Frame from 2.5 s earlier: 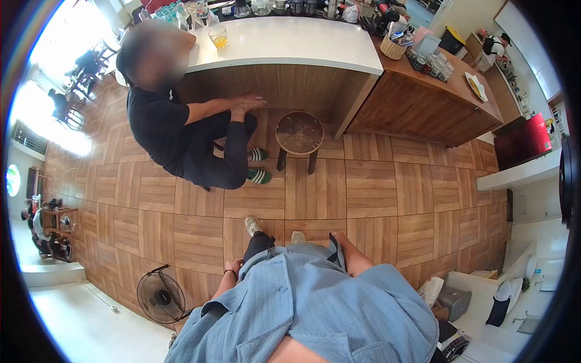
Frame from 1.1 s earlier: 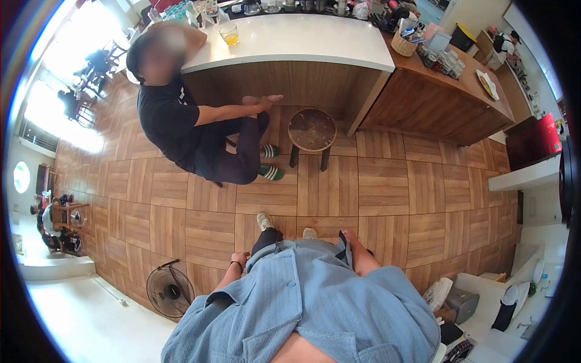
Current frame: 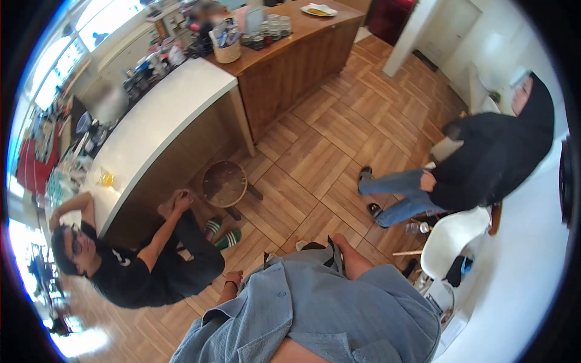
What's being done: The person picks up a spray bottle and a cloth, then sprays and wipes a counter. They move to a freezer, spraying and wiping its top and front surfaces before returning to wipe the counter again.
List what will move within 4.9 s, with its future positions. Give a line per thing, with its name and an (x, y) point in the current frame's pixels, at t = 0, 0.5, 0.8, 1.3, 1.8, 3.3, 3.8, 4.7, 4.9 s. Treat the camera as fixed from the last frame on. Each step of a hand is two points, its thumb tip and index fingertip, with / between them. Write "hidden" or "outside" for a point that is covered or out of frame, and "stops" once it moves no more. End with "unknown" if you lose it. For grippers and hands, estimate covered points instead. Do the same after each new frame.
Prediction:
left hand: (243, 273)/(242, 274) (255, 218)/(252, 222) (258, 210)/(258, 210) (264, 176)/(259, 182) (282, 103)/(275, 109) (355, 24)/(352, 25) (357, 11)/(356, 14) (354, 10)/(352, 10) (354, 9)/(352, 9)
right hand: (325, 242)/(330, 241) (336, 247)/(341, 250) (345, 203)/(349, 208) (343, 171)/(341, 173) (344, 135)/(346, 138) (372, 68)/(372, 70) outside outside outside

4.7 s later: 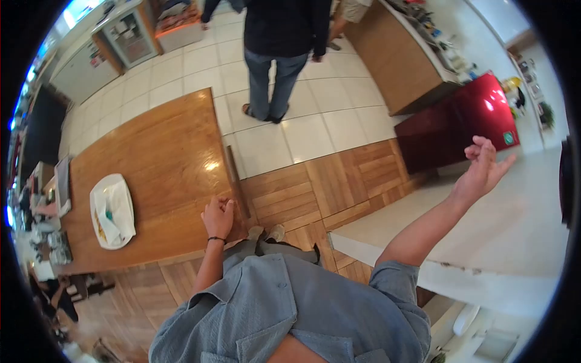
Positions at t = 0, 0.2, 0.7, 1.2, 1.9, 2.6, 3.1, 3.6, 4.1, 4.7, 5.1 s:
clear spray bottle with white trigger: (513, 103) (513, 103) (513, 103) (513, 103) (513, 103) (512, 103) (514, 101) (502, 68) (443, 29) (378, 12) outside
black cloth: (520, 98) (520, 98) (520, 98) (520, 98) (520, 98) (522, 99) (527, 102) (509, 72) (441, 31) (363, 6) outside
left hand: (230, 202)/(224, 202) (233, 200)/(225, 200) (233, 191)/(226, 197) (361, 138)/(357, 133) (481, 81)/(482, 76) (518, 104)/(515, 100) (521, 103)/(518, 98) (504, 65)/(505, 56) (446, 28)/(441, 22) (383, 8)/(378, 5) outside
right hand: (488, 141)/(510, 150) (418, 140)/(442, 138) (379, 170)/(387, 167) (502, 122)/(508, 127) (521, 102)/(532, 105) (526, 99)/(526, 98) (536, 101)/(537, 104) (513, 55)/(515, 52) (446, 19)/(442, 13) (387, 24)/(377, 12) (354, 13)/(335, 3)

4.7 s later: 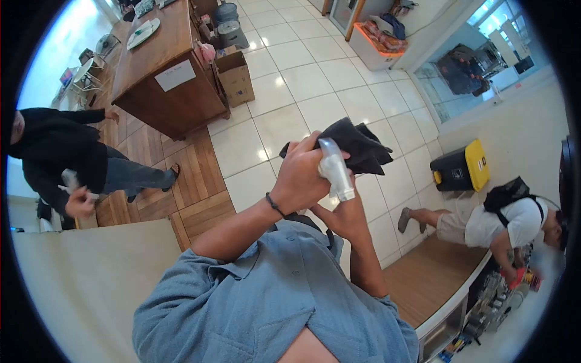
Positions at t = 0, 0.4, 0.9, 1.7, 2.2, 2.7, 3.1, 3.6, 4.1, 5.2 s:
clear spray bottle with white trigger: (332, 171) (330, 93) (320, 29) outside outside outside outside outside stops
black cloth: (356, 148) (345, 79) (301, 32) outside outside outside outside outside outside outside
left hand: (344, 176)/(344, 159) (348, 79)/(340, 62) (303, 20)/(307, 32) outside outside outside outside outside outside outside
right hand: (310, 204)/(333, 169) (314, 128)/(327, 93) (304, 26)/(322, 24) outside outside outside outside outside outside outside

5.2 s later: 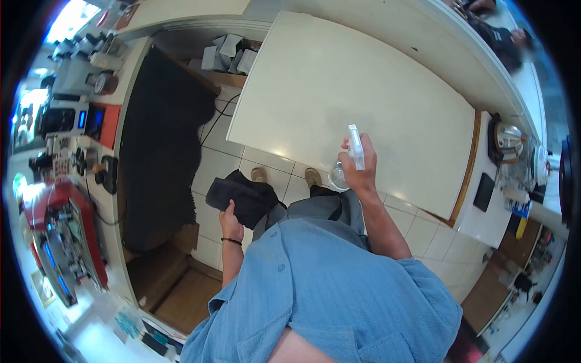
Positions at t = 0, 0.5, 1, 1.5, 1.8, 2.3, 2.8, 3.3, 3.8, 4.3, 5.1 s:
clear spray bottle with white trigger: (348, 162) (270, 144) (248, 187) (322, 218) (344, 227) (316, 143) (423, 175) (408, 232) (410, 243) (447, 164) (447, 170)
black cloth: (241, 197) (198, 149) (199, 144) (205, 146) (206, 144) (209, 145) (200, 151) (207, 150) (231, 146) (437, 197) (450, 222)
left hand: (231, 199)/(231, 194) (192, 148)/(197, 145) (194, 139)/(200, 137) (200, 141)/(204, 139) (201, 140)/(205, 136) (202, 141)/(206, 136) (195, 146)/(199, 141) (200, 146)/(203, 142) (207, 145)/(215, 125) (428, 182)/(445, 158) (461, 210)/(455, 201)
right hand: (344, 154)/(349, 146) (281, 135)/(289, 126) (250, 184)/(255, 175) (332, 208)/(338, 203) (348, 215)/(355, 211) (324, 123)/(332, 119) (437, 157)/(441, 155) (424, 220)/(431, 216) (413, 232)/(421, 226) (425, 158)/(436, 149) (451, 235)/(446, 222)

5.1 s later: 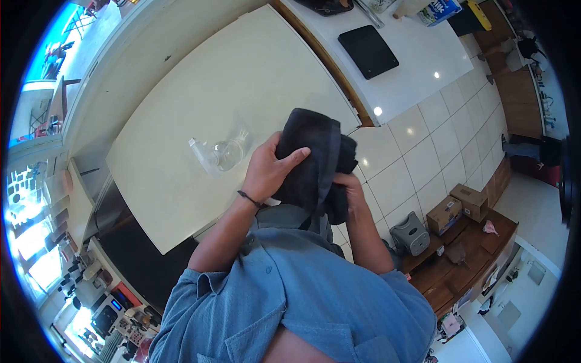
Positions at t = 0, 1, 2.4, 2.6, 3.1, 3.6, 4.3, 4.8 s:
clear spray bottle with white trigger: (218, 155) (223, 157) (210, 197) (210, 193) (194, 206) (179, 211) (178, 209) (179, 199)
black cloth: (314, 163) (305, 116) (307, 89) (325, 121) (290, 136) (241, 62) (245, 77) (289, 168)
left hand: (299, 148)/(293, 138) (247, 156)/(210, 148) (233, 200)/(199, 179) (233, 199)/(201, 174) (215, 208)/(182, 188) (199, 209)/(168, 200) (199, 208)/(166, 197) (199, 203)/(170, 180)
right hand: (338, 170)/(327, 156) (299, 131)/(307, 109) (305, 91)/(308, 73) (324, 128)/(329, 110) (284, 145)/(281, 122) (228, 66)/(227, 47) (234, 80)/(230, 63) (284, 179)/(284, 157)

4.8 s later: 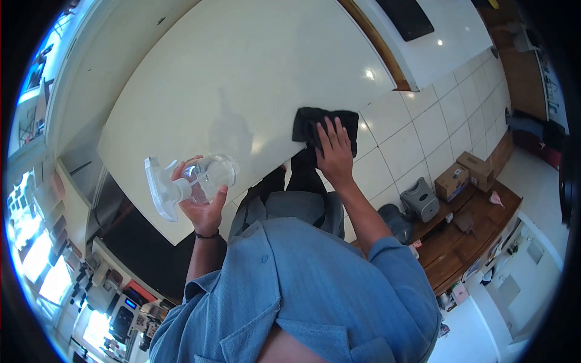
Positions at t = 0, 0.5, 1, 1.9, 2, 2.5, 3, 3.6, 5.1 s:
clear spray bottle with white trigger: (195, 183) (175, 194) (161, 217) (160, 212) (162, 210) (155, 222) (149, 234) (153, 249) (132, 253)
black cloth: (325, 133) (286, 126) (215, 37) (250, 128) (269, 154) (246, 164) (184, 90) (172, 84) (140, 114)
left hand: (223, 186)/(182, 162) (202, 194)/(164, 175) (178, 211)/(147, 207) (182, 211)/(149, 197) (183, 211)/(149, 195) (176, 221)/(143, 207) (163, 229)/(137, 226) (166, 241)/(141, 242) (141, 248)/(123, 245)
right hand: (317, 146)/(320, 122) (270, 140)/(263, 114) (195, 47)/(191, 26) (237, 138)/(228, 115) (258, 163)/(251, 141) (238, 180)/(226, 156) (172, 99)/(162, 80) (160, 92)/(151, 75) (131, 121)/(123, 106)

